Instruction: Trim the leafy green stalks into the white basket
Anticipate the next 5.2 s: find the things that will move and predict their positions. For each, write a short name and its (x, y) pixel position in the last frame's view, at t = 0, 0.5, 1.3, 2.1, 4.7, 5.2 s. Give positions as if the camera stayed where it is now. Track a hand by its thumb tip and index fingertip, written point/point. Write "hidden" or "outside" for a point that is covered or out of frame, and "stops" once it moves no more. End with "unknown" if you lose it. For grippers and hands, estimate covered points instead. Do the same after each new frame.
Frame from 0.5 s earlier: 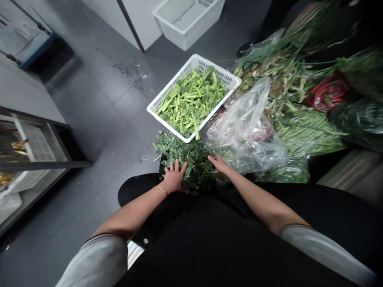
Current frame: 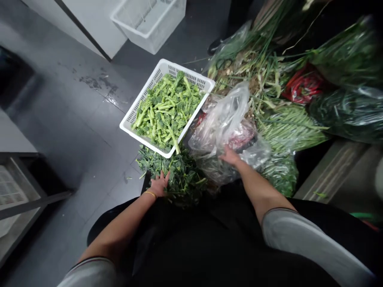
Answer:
clear plastic bag: (224, 136) (219, 151) (222, 145) (222, 147) (216, 127) (216, 127)
pile of dark green leaf trimmings: (177, 175) (177, 175) (177, 175) (177, 175) (183, 192) (248, 158)
left hand: (168, 199)/(168, 172) (205, 154)/(203, 143) (204, 163)/(203, 145) (176, 195)/(174, 171) (183, 185)/(177, 174) (235, 138)/(228, 137)
right hand: (216, 161)/(217, 152) (217, 173)/(216, 172) (215, 176)/(210, 173) (221, 161)/(224, 162) unknown

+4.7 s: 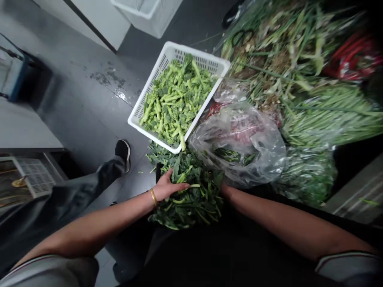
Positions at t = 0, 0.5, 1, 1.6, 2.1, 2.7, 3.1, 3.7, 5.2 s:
clear plastic bag: (238, 143) (238, 143) (238, 143) (233, 143) (241, 151) stops
white basket of trimmed stalks: (178, 97) (178, 97) (178, 97) (178, 97) (177, 100) (178, 90) (175, 84) (174, 89) (181, 88)
pile of dark green leaf trimmings: (190, 191) (270, 156) (238, 140) (235, 151) (235, 151) (235, 151) (235, 151) (235, 151) (174, 152)
left hand: (190, 185)/(184, 172) (254, 132)/(245, 130) (230, 146)/(214, 131) (194, 150)/(196, 154) (179, 154)/(177, 157) (153, 138)/(157, 139) (164, 134)/(157, 135) (143, 110)/(141, 106) (174, 141)/(171, 138)

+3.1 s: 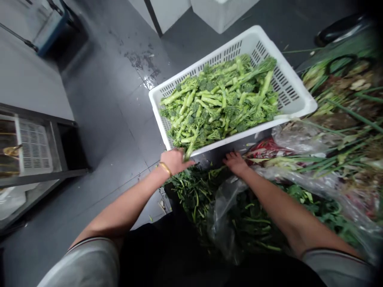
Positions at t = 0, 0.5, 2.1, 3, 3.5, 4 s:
white basket of trimmed stalks: (226, 97) (221, 104) (224, 107) stops
pile of dark green leaf trimmings: (275, 219) (275, 219) (199, 196) (272, 219) (277, 211) (209, 188)
left hand: (192, 161)/(181, 156) (178, 126)/(177, 117) (205, 182)/(200, 174) (250, 219)/(250, 211) (173, 174)/(171, 168) (200, 194)/(206, 174)
right hand: (228, 163)/(224, 163) (233, 133)/(231, 117) (202, 193)/(204, 173) unknown

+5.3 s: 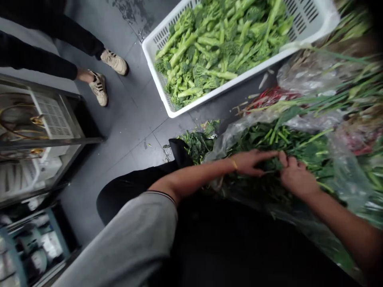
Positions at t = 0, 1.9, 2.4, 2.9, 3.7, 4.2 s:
clear plastic bag: (281, 159) (281, 159) (281, 159) (281, 159) (280, 166) (271, 159)
pile of dark green leaf trimmings: (272, 159) (195, 215) (311, 179) (280, 161) stops
left hand: (259, 172)/(268, 157) (213, 172)/(209, 170) (308, 165)/(303, 156) (253, 153)/(249, 139) (220, 160)/(223, 159) unknown
right hand: (281, 170)/(279, 155) (202, 178)/(199, 170) unknown

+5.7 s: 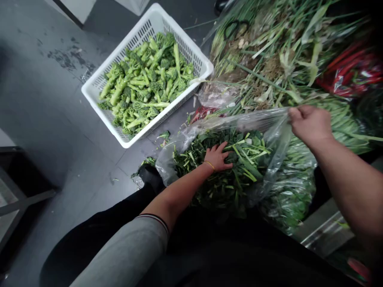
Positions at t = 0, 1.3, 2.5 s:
clear plastic bag: (227, 159) (226, 157) (216, 167)
left hand: (234, 167)/(233, 154) (185, 149)/(193, 144) (173, 197)/(174, 198)
right hand: (285, 108)/(284, 112) (220, 164)/(215, 158) (227, 190)/(232, 162)

